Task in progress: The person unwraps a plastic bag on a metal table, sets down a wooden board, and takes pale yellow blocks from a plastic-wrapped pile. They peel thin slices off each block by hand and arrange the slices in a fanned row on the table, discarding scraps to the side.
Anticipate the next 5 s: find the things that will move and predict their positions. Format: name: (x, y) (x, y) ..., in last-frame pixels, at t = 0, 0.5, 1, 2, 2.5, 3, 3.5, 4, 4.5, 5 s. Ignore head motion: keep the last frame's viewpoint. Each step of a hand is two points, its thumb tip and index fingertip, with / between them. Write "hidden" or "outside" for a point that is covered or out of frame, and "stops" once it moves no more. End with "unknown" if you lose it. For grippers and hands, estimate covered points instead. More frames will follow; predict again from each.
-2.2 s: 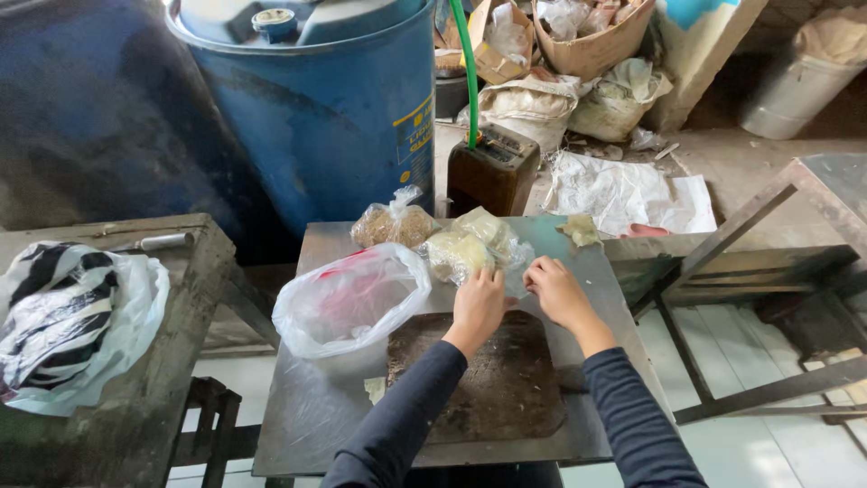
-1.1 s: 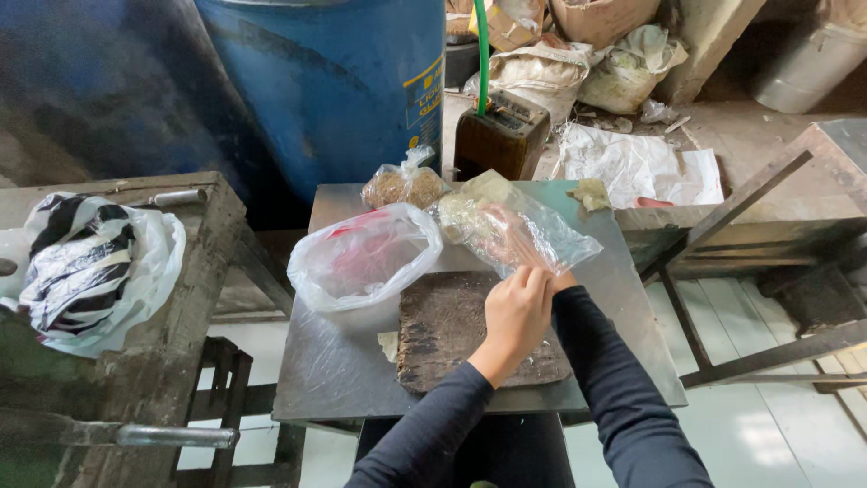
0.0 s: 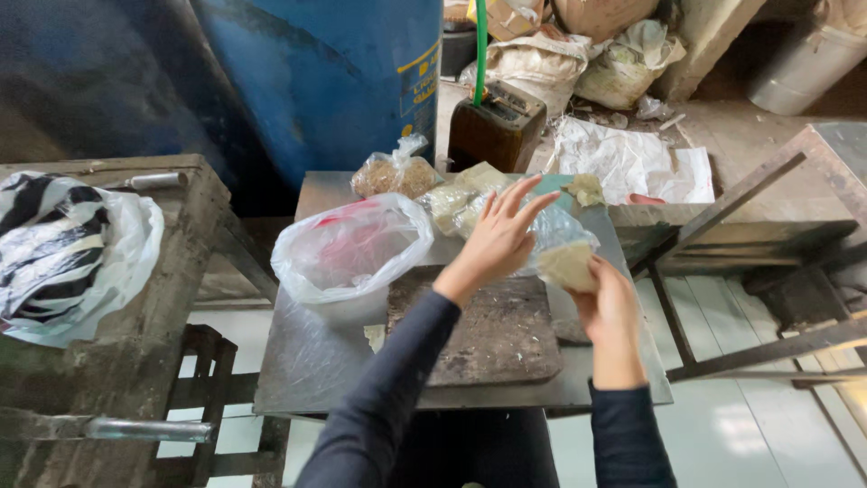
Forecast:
clear plastic bag of pale yellow blocks: (490, 210) (471, 214) (482, 220) (497, 211) (499, 225) (492, 235) (495, 234) (498, 242) (481, 256) (481, 256)
pale yellow block of folded sheets: (568, 266) (615, 275) (668, 349) (668, 349) (668, 349) (668, 349) (652, 375) (637, 346) (513, 385) (450, 376)
left hand: (524, 237)/(553, 199) (495, 253)/(520, 236) (515, 220)/(508, 227) (501, 243)/(503, 239) (486, 263)/(488, 263) (464, 289)/(478, 284) (480, 292)/(506, 280) (472, 294)/(479, 278) (488, 304)/(488, 300) (435, 308)/(436, 310)
right hand: (594, 258)/(582, 248) (611, 291)/(618, 280) (499, 205)/(508, 217) (541, 192)/(544, 192) (549, 184)/(524, 180) (596, 306)/(600, 285) (606, 340)/(602, 309) (589, 282)/(591, 265) (499, 296)/(503, 291) (507, 302)/(508, 296)

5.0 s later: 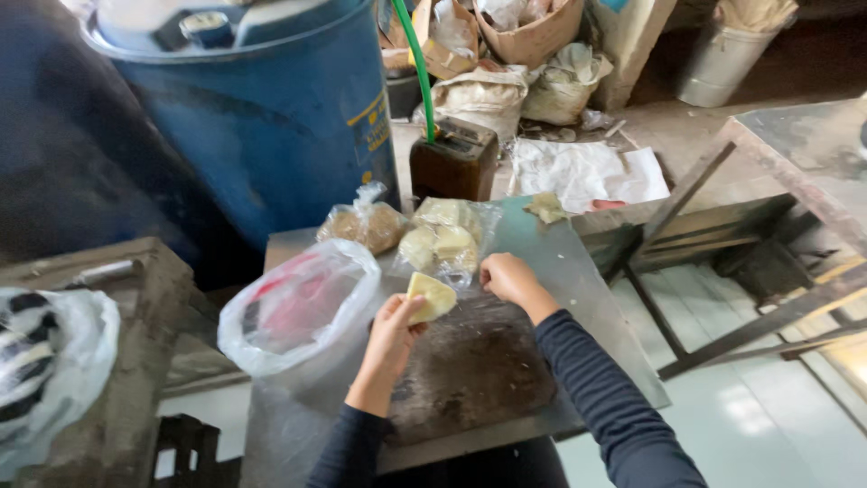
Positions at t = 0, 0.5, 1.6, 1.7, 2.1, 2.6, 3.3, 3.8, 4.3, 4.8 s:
clear plastic bag of pale yellow blocks: (444, 239) (444, 239) (444, 239) (461, 248) (484, 234) (526, 241) (696, 276) stops
pale yellow block of folded sheets: (429, 297) (430, 329) (462, 305) (470, 301) (492, 269) (520, 262) (599, 373) (458, 418) (423, 418) (422, 407)
dark wooden cutting board: (465, 366) (465, 366) (465, 366) (465, 366) (465, 366) (465, 366) (465, 366) (465, 366) (507, 383) (800, 283)
clear plastic spoon: hidden (499, 291) hidden hidden hidden hidden (753, 340) stops
left hand: (417, 296)/(419, 300) (424, 305)/(430, 308) (432, 274)/(433, 264) (439, 266)/(444, 258) (461, 233)/(463, 226) (474, 225)/(471, 216) (485, 326)/(485, 315) (409, 393)/(406, 375) (370, 395)/(365, 378) (370, 390)/(368, 375)
right hand: (485, 283)/(484, 278) (518, 254)/(510, 251) (484, 194)/(506, 185) (467, 196)/(489, 188) (499, 210)/(500, 209) (534, 222)/(547, 215) (501, 314)/(491, 306) (611, 398)/(593, 342) (661, 444)/(652, 400) (791, 403)/(784, 412)

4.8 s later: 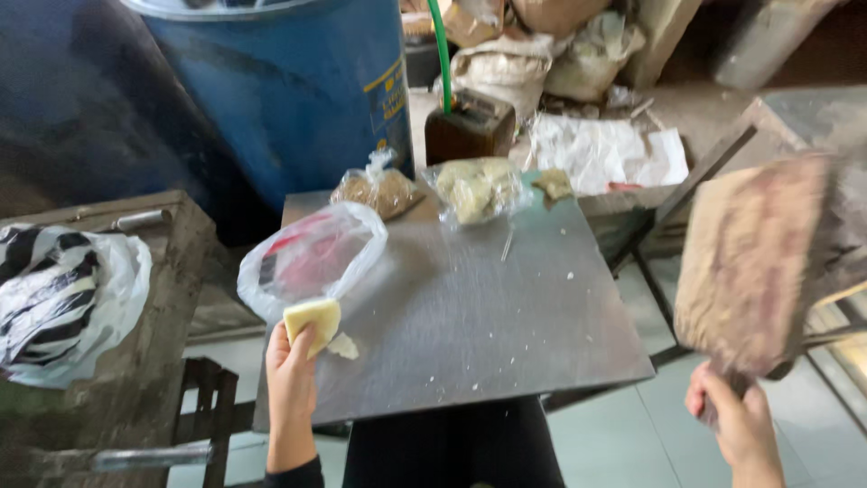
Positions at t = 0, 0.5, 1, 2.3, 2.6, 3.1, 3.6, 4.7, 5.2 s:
pale yellow block of folded sheets: (313, 324) (369, 306) (455, 283) (291, 395) (412, 393) (429, 365) (425, 338) (508, 305) (522, 264)
dark wooden cutting board: (749, 264) (458, 324) (477, 316) (450, 316) (176, 172) (162, 275) stops
small pale dough scrap: (343, 347) (343, 347) (343, 347) (343, 347) (343, 347) hidden hidden (708, 268) (555, 274)
left hand: (308, 326)/(308, 314) (361, 308)/(365, 288) (447, 281)/(454, 273) (286, 405)/(289, 384) (404, 394)/(406, 376) (420, 374)/(420, 355) (423, 346)/(415, 329) (502, 314)/(496, 295) (516, 272)/(511, 255)
right hand: (706, 371)/(702, 381) (556, 347)/(545, 314) (569, 337)/(556, 295) (554, 370)/(544, 336) (298, 253)/(301, 217) (235, 269)/(230, 240) (467, 345)/(457, 339) (685, 276)/(680, 266) (541, 273)/(542, 273)

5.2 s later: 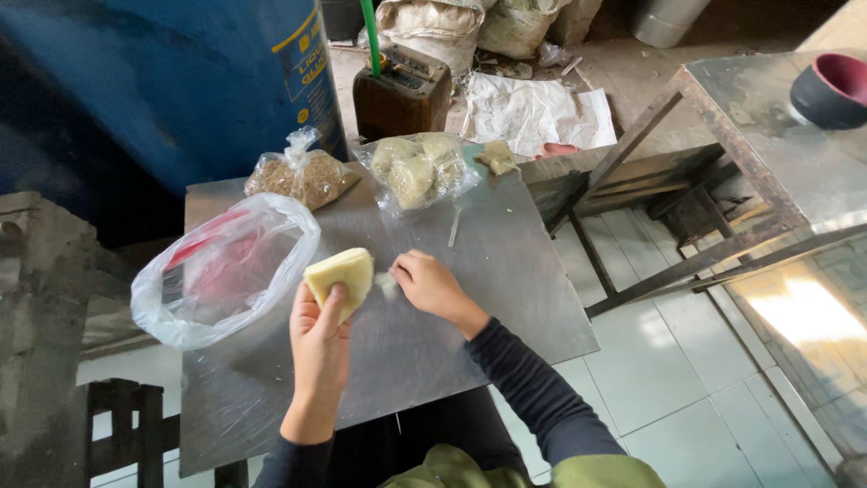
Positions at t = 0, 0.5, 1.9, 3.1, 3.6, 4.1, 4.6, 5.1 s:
pale yellow block of folded sheets: (340, 281) (316, 267) (386, 326) stops
clear bag of brown filling: (301, 176) (301, 176) (322, 183) (319, 185) (326, 186) (329, 177) (324, 183) (321, 180)
clear plastic spoon: (454, 225) (405, 240) (368, 236) stops
left hand: (336, 289)/(334, 269) (313, 275)/(308, 254) (304, 169)/(315, 155) (305, 147)/(292, 134) (311, 137)/(307, 122) (310, 161)/(314, 143) (320, 125)/(304, 112) (264, 111)/(273, 122)
right hand: (396, 271)/(398, 272) (417, 252)/(417, 248) (293, 150)/(291, 140) (304, 158)/(308, 152) (310, 141)/(305, 128) (310, 127)/(308, 116) (314, 144)/(313, 129) (337, 110)/(334, 111)

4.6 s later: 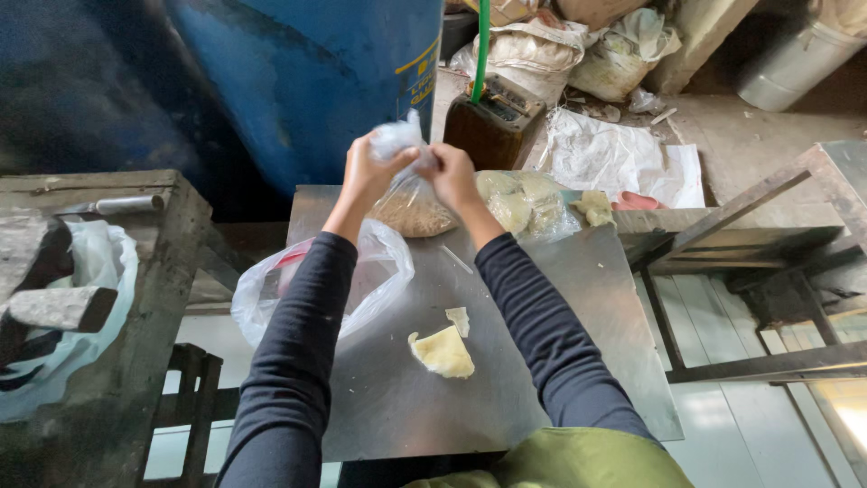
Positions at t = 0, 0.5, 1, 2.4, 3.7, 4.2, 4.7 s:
clear bag of brown filling: (410, 201) (411, 200) (417, 203) (426, 205) (412, 200) (403, 207) (403, 220)
left hand: (423, 146)/(409, 131) (374, 125)/(378, 136) (380, 104)/(380, 114) (418, 159)/(415, 181) (370, 152)/(388, 161) (366, 176)/(377, 171) (386, 217)/(394, 188)
right hand: (409, 162)/(412, 147) (444, 135)/(441, 135) (432, 148)/(433, 148) (462, 123)/(453, 121) (428, 138)/(423, 145) (437, 164)/(432, 167) (416, 199)/(406, 177)

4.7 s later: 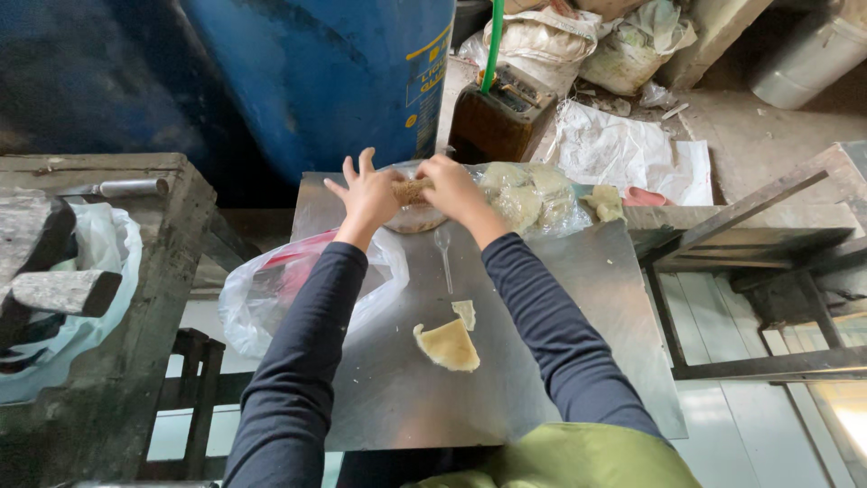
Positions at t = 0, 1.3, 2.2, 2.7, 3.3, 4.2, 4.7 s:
pale yellow block of folded sheets: (448, 346) (448, 346) (448, 346) (448, 346) (461, 358) (480, 284) (497, 280)
white plastic bag with red stripe: (314, 291) (317, 287) (343, 290) (341, 300) stops
clear plastic spoon: (446, 259) hidden (469, 252) hidden hidden hidden hidden
left hand: (393, 199)/(402, 170) (348, 272)/(347, 266) (396, 306)/(369, 252) (445, 323)/(435, 308) (455, 362)/(441, 336) (475, 271)/(481, 264) (462, 247)/(493, 263)
right hand: (424, 182)/(415, 159) (403, 269)/(419, 248) (480, 262)/(479, 249) (431, 172)/(433, 178) (469, 307)/(472, 298) (499, 241)/(495, 221) (497, 292)/(506, 268)

